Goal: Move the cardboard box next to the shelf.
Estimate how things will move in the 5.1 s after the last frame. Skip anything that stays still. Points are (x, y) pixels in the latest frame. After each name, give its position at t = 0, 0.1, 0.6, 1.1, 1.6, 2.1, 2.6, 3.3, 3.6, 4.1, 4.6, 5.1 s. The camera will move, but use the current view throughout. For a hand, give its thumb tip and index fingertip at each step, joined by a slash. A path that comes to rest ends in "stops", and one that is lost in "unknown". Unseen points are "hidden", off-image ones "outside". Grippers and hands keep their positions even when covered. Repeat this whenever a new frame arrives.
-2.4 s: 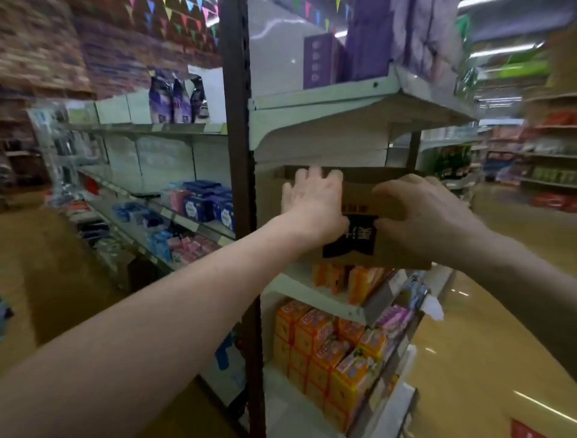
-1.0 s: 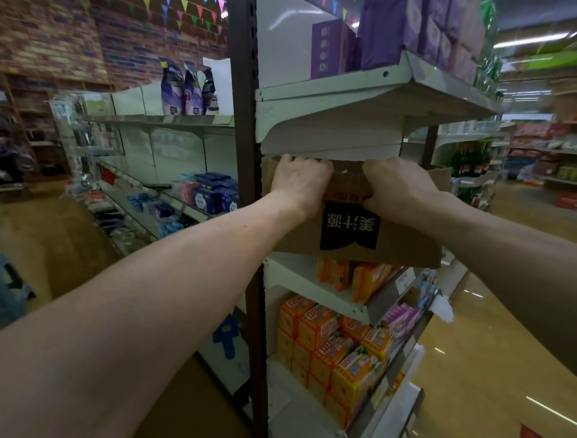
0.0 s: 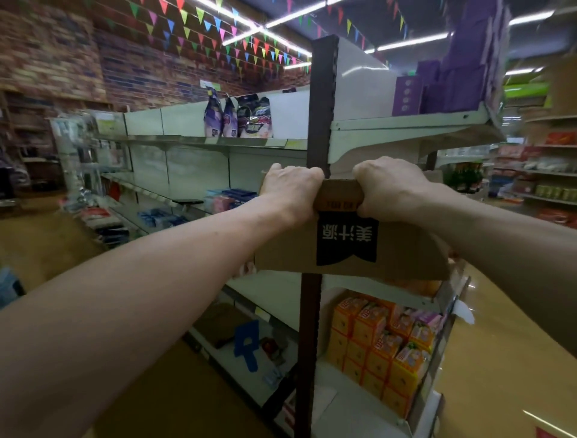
brown cardboard box: (350, 226) (319, 226) (158, 255) (94, 275) (40, 289) outside outside outside outside outside outside outside
left hand: (313, 197)/(319, 184) (287, 197)/(290, 185) (123, 230)/(126, 218) (59, 268)/(58, 257) (12, 286)/(7, 275) outside outside outside outside outside outside outside
right hand: (359, 201)/(360, 190) (330, 200)/(329, 190) (167, 227)/(168, 219) (100, 257)/(97, 249) (50, 272)/(45, 267) (4, 268)/(5, 261) (3, 251)/outside outside outside outside outside outside

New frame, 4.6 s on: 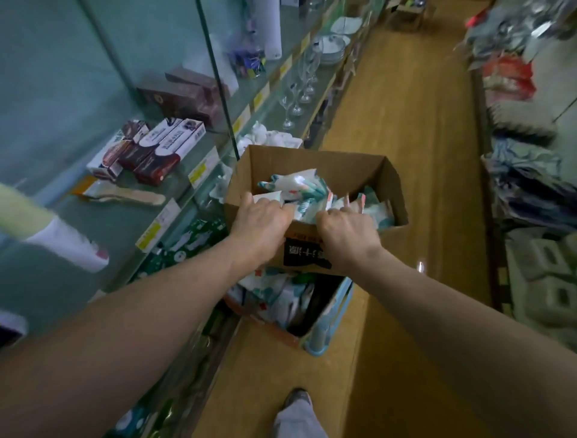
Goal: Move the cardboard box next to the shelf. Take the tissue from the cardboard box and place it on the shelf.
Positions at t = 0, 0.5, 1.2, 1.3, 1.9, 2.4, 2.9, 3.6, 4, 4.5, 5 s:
brown cardboard box: (315, 206) (321, 189) (323, 197) (325, 193) (320, 193) (320, 193) (320, 193) (320, 193) (320, 193) (320, 193) hidden
pair of white and teal tissue packs: (295, 184) (301, 173) (302, 178) (304, 176) (297, 175) (295, 181) (313, 180) (377, 158) (482, 168) outside hidden
left hand: (283, 226)/(285, 212) (291, 219)/(287, 218) (303, 248)/(286, 246) (316, 237)/(288, 244) (284, 191)/(284, 198) (305, 176)/(302, 197) (292, 195)/(292, 194) (366, 150)/(365, 164) (479, 166)/(455, 173) outside unknown
right hand: (329, 230)/(324, 218) (322, 225)/(323, 219) (310, 245)/(314, 241) (309, 244)/(316, 239) (319, 176)/(314, 178) (316, 183)/(306, 177) (338, 154)/(333, 156) (384, 172)/(385, 144) (514, 151)/(527, 145) outside unknown

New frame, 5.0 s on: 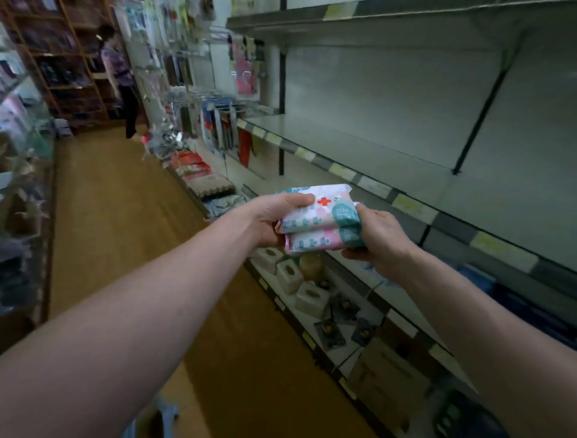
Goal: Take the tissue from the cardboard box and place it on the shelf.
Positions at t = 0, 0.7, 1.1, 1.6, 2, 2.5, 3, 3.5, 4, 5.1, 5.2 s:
pair of white and teal tissue packs: (320, 218) (456, 191) outside outside outside outside outside outside outside stops
left hand: (317, 206)/(317, 212) (462, 181)/(455, 190) outside outside outside outside outside outside outside outside outside
right hand: (356, 203)/(339, 217) (501, 195)/(476, 197) outside outside outside outside outside outside outside outside outside

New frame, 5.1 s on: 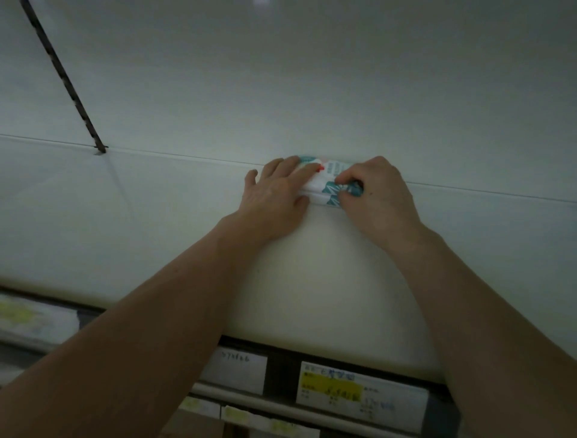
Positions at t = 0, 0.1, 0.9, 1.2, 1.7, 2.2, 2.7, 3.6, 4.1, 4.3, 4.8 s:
left hand: (306, 193)/(314, 153) (303, 194)/(307, 146) (237, 201)/(233, 167) (17, 248)/(16, 211) unknown
right hand: (343, 187)/(336, 173) (342, 187)/(336, 168) (285, 208)/(270, 193) (54, 252)/(53, 237) unknown

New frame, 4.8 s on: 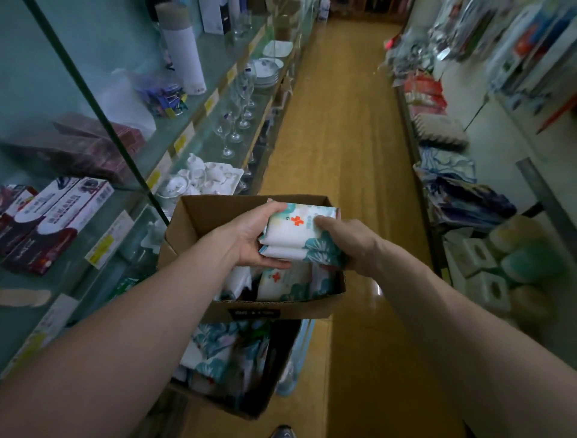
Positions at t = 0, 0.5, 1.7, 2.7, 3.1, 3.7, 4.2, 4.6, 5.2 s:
pair of white and teal tissue packs: (301, 234) (445, 236) hidden hidden hidden hidden hidden hidden hidden
left hand: (294, 213)/(297, 227) (422, 199)/(417, 221) unknown
right hand: (315, 221)/(315, 238) (482, 216)/(450, 233) unknown

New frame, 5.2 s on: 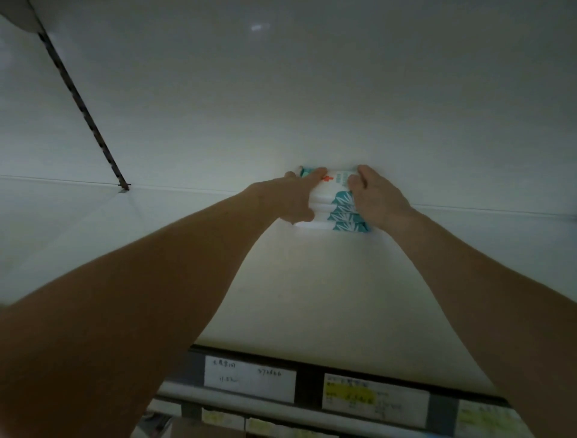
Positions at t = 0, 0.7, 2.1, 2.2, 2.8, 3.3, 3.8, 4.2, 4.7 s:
left hand: (312, 213)/(322, 161) (212, 241)/(204, 195) unknown
right hand: (354, 172)/(357, 168) (212, 207)/(216, 210) unknown

